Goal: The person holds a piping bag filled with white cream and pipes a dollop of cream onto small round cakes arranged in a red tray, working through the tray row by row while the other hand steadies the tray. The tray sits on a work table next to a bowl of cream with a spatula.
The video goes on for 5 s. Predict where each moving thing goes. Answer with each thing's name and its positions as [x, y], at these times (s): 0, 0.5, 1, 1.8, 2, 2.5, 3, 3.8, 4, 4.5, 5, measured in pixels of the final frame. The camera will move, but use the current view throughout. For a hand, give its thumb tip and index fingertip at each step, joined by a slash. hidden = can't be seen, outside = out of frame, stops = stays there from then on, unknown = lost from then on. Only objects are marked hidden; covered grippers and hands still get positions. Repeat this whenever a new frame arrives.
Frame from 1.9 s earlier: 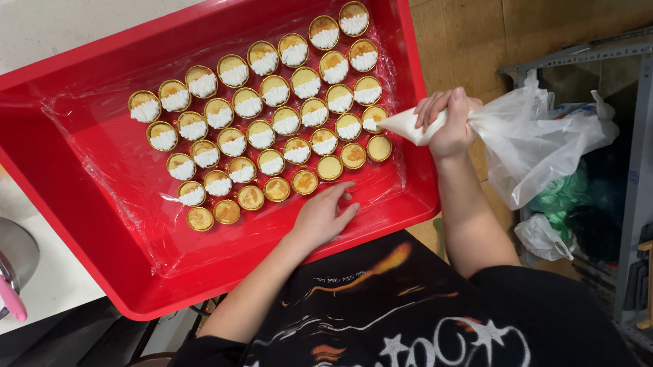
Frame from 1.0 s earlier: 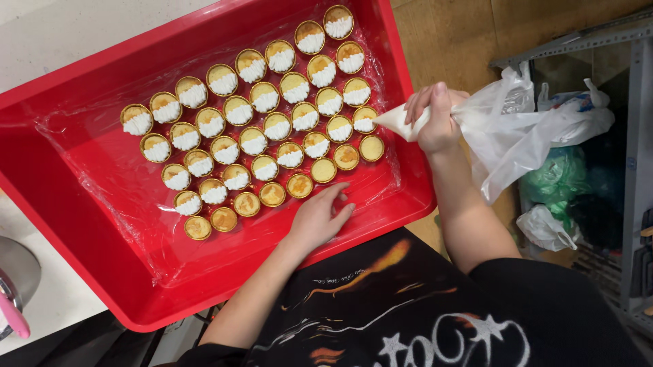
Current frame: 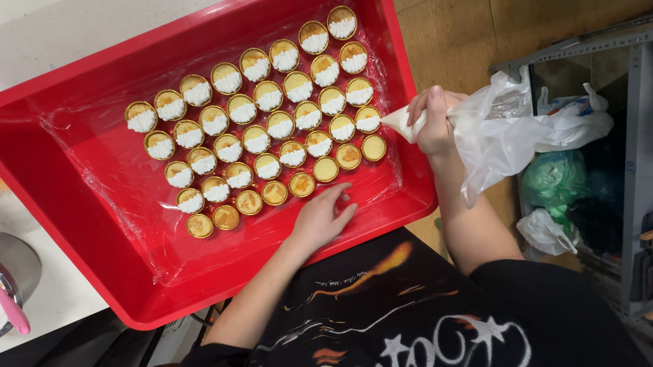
piping bag of white cream: [433, 121] [445, 95] [326, 131] [359, 135] [379, 165] [342, 211] [340, 219] [345, 215] [348, 215] stops
left hand: [354, 210]/[348, 184] [369, 183]/[359, 156] [295, 127]/[303, 114] [329, 186]/[341, 172] [336, 222]/[335, 198] [308, 258]/[294, 224] [319, 266]/[299, 223] [316, 262]/[315, 250] [315, 263]/[313, 248] [314, 262]/[311, 246] [311, 262]/[308, 245]
right hand: [438, 86]/[419, 118] [492, 59]/[453, 83] [345, 105]/[313, 97] [386, 88]/[374, 125] [411, 124]/[393, 154] [362, 180]/[351, 209] [359, 197]/[349, 222] [364, 188]/[355, 215] [365, 186]/[357, 213] [365, 181]/[359, 209] [365, 176]/[358, 205]

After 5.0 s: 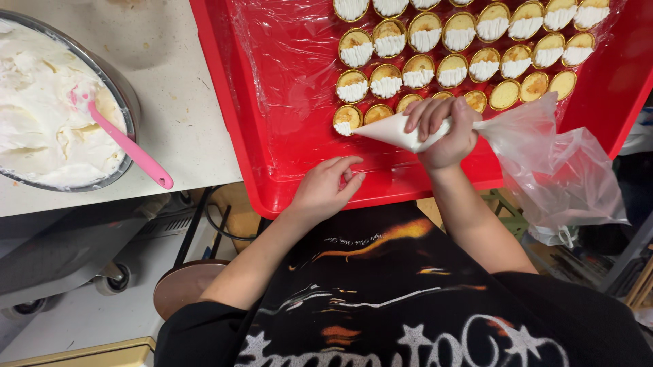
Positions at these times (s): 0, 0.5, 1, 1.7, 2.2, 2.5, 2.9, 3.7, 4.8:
piping bag of white cream: [428, 133] [431, 126] [433, 123] [434, 122] [439, 124] [436, 126] [435, 126] [438, 125] [443, 120]
left hand: [361, 179]/[357, 163] [360, 177]/[357, 161] [358, 175]/[354, 158] [356, 173]/[354, 157] [352, 171]/[350, 155] [350, 170]/[348, 154] stops
right hand: [464, 98]/[439, 129] [471, 94]/[442, 125] [471, 90]/[443, 122] [472, 92]/[443, 122] [481, 95]/[451, 123] [475, 96]/[446, 126] [474, 95]/[446, 126] [478, 90]/[450, 121] [485, 87]/[455, 117]

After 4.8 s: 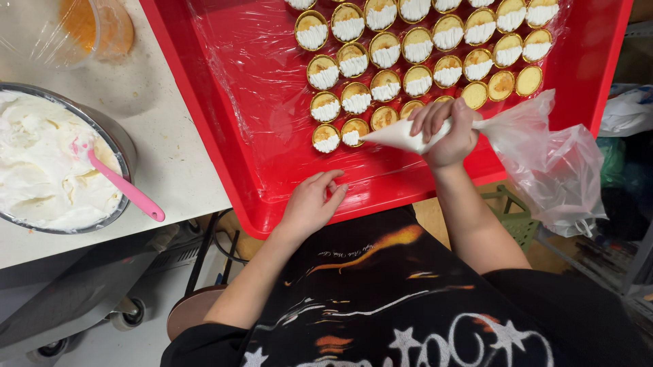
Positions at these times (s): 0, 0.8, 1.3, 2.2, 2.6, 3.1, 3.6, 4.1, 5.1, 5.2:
piping bag of white cream: [430, 134] [431, 134] [433, 131] [443, 123] [444, 123] [446, 123] stops
right hand: [464, 99]/[441, 129] [466, 98]/[444, 128] [467, 97]/[445, 127] [483, 91]/[457, 121] [485, 90]/[459, 121] [488, 86]/[462, 118] [488, 82]/[463, 115] stops

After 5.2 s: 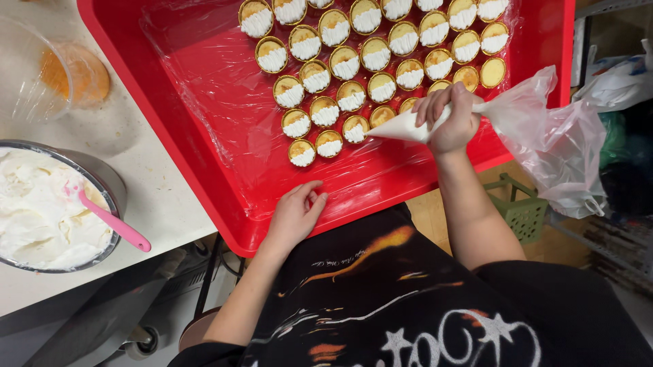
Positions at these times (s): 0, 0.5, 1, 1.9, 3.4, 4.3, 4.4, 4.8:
piping bag of white cream: [432, 123] [431, 120] [431, 119] [444, 123] [420, 109] stops
left hand: [326, 197]/[320, 185] [325, 196]/[319, 184] [323, 197]/[318, 185] [365, 190]/[367, 172] [331, 171]/[324, 158] [320, 165]/[314, 156] stops
right hand: [464, 83]/[444, 114] [463, 80]/[443, 112] [462, 80]/[443, 112] [495, 84]/[461, 110] [445, 71]/[429, 106] [438, 67]/[426, 102] stops

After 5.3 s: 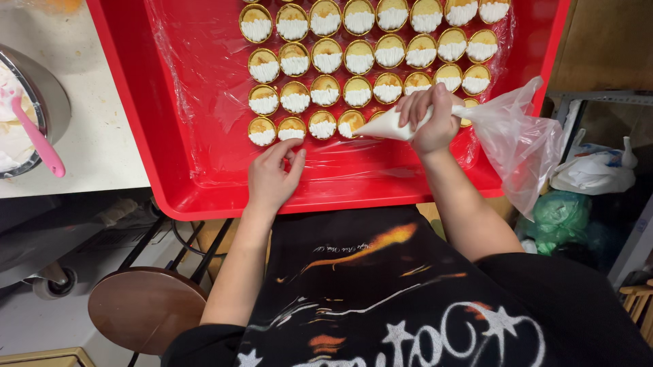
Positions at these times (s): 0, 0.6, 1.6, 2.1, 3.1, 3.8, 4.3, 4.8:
piping bag of white cream: [418, 122] [418, 115] [422, 120] [424, 115] [430, 125] [433, 128] [437, 124] [439, 122]
right hand: [446, 83]/[427, 117] [448, 77]/[428, 111] [450, 80]/[430, 113] [454, 80]/[433, 113] [463, 95]/[439, 124] [464, 94]/[442, 123] [468, 93]/[445, 122] [472, 89]/[449, 119]

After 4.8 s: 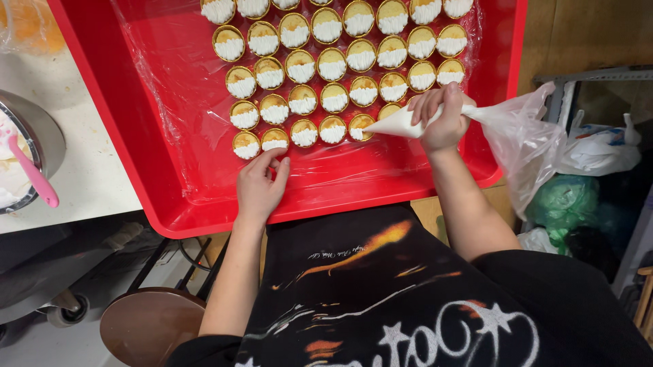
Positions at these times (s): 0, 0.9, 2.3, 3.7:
piping bag of white cream: [428, 120] [431, 119] [434, 117] [441, 116]
right hand: [456, 84]/[438, 116] [462, 81]/[443, 113] [465, 77]/[445, 109] [477, 79]/[455, 108]

